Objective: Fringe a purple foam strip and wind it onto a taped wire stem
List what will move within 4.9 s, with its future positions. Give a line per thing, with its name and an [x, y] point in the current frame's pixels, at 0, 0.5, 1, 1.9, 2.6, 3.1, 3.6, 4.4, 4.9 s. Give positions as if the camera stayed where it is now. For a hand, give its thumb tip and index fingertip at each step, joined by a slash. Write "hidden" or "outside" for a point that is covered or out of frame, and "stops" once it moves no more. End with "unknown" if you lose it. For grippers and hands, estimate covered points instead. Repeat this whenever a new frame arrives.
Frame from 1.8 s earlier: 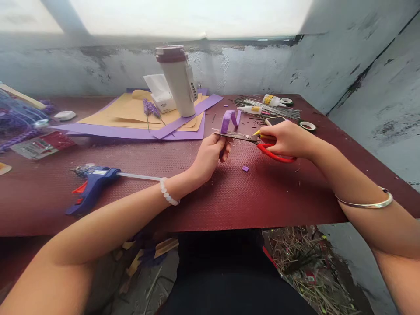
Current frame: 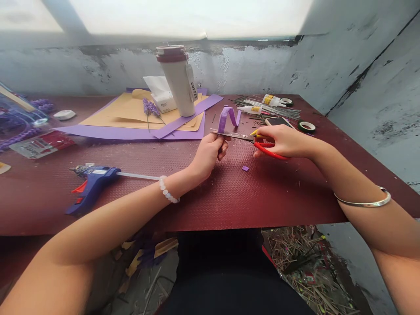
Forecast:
left hand: [224, 136]/[225, 143] [226, 134]/[231, 143] [227, 132]/[234, 141] [225, 134]/[229, 142] [225, 134]/[229, 143] [228, 136]/[235, 142] [230, 135]/[235, 143] [225, 135]/[230, 143] [228, 137]/[233, 145]
right hand: [251, 155]/[261, 146] [255, 150]/[272, 148] [261, 153]/[275, 150] [251, 155]/[264, 146] [257, 147]/[270, 145] [262, 148]/[275, 146] [259, 152]/[274, 150] [250, 157]/[259, 145] [258, 151]/[272, 150]

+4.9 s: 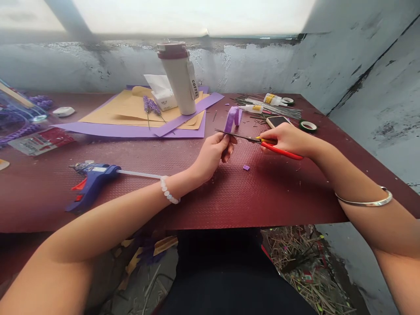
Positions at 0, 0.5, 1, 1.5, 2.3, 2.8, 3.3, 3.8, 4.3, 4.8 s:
red-handled scissors: [261, 142] [265, 139] [258, 140] [258, 139] [265, 140] [258, 139] [260, 139] [261, 142] [255, 145] [251, 143]
left hand: [230, 136]/[235, 144] [232, 137]/[239, 142] [228, 136]/[232, 141] [226, 138]/[230, 144] [232, 134]/[238, 143] [225, 133]/[231, 140] [228, 134]/[232, 142] [229, 137]/[233, 143] [228, 144]/[233, 147] [226, 140]/[230, 141]
right hand: [259, 150]/[273, 149] [263, 150]/[280, 149] [253, 155]/[265, 151] [251, 154]/[263, 145] [262, 151]/[280, 148] [252, 155]/[265, 149] [259, 146]/[271, 145] [261, 150]/[276, 147] [257, 154]/[266, 153] [251, 149]/[261, 148]

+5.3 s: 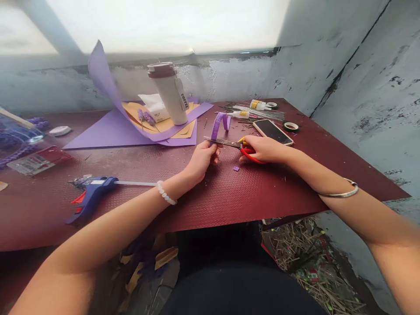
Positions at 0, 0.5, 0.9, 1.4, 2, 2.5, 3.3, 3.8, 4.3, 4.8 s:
right hand: [238, 159]/[241, 150] [240, 161]/[242, 148] [247, 152]/[254, 152] [246, 153]/[255, 152] [247, 154]/[255, 153] [242, 161]/[243, 146] [243, 162]/[243, 144] [251, 151]/[260, 148] stops

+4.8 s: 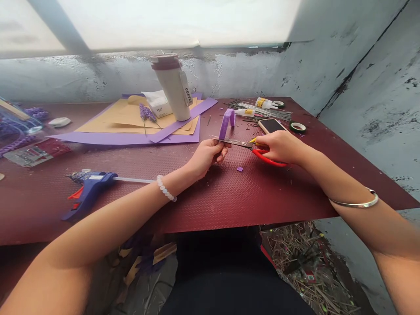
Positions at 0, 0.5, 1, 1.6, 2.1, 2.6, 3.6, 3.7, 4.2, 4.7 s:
right hand: [255, 153]/[266, 151] [258, 154]/[268, 153] [255, 156]/[268, 153] [248, 163]/[252, 149] [251, 152]/[262, 148] [258, 150]/[269, 148] [249, 155]/[260, 152] [252, 154]/[262, 153] [259, 157]/[268, 156] [246, 163]/[259, 153]

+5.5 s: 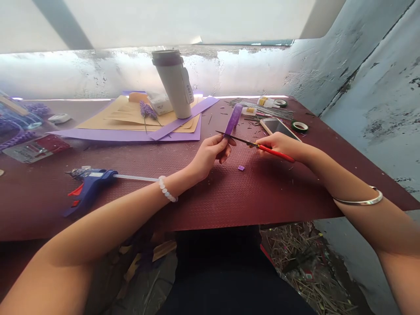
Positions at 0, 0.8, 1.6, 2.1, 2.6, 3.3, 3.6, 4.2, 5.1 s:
right hand: [258, 155]/[266, 155] [247, 157]/[255, 149] [259, 155]/[268, 155] [251, 155]/[263, 150] [250, 159]/[252, 144] [254, 152]/[266, 150] [257, 153]/[267, 153] [256, 157]/[269, 155] [253, 152]/[265, 151]

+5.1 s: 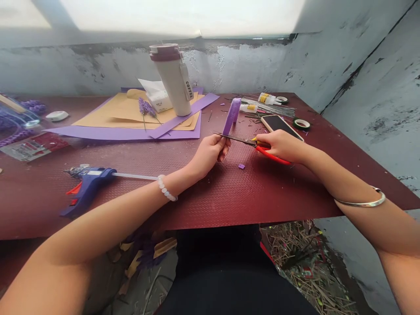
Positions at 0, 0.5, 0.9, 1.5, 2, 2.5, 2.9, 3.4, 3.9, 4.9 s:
right hand: [254, 150]/[266, 149] [258, 153]/[267, 153] [249, 158]/[261, 148] [256, 147]/[261, 147] [257, 149]/[273, 147] [258, 151]/[274, 148] [251, 157]/[267, 152] [253, 151]/[266, 147] [258, 150]/[272, 151] [263, 155]/[275, 152]

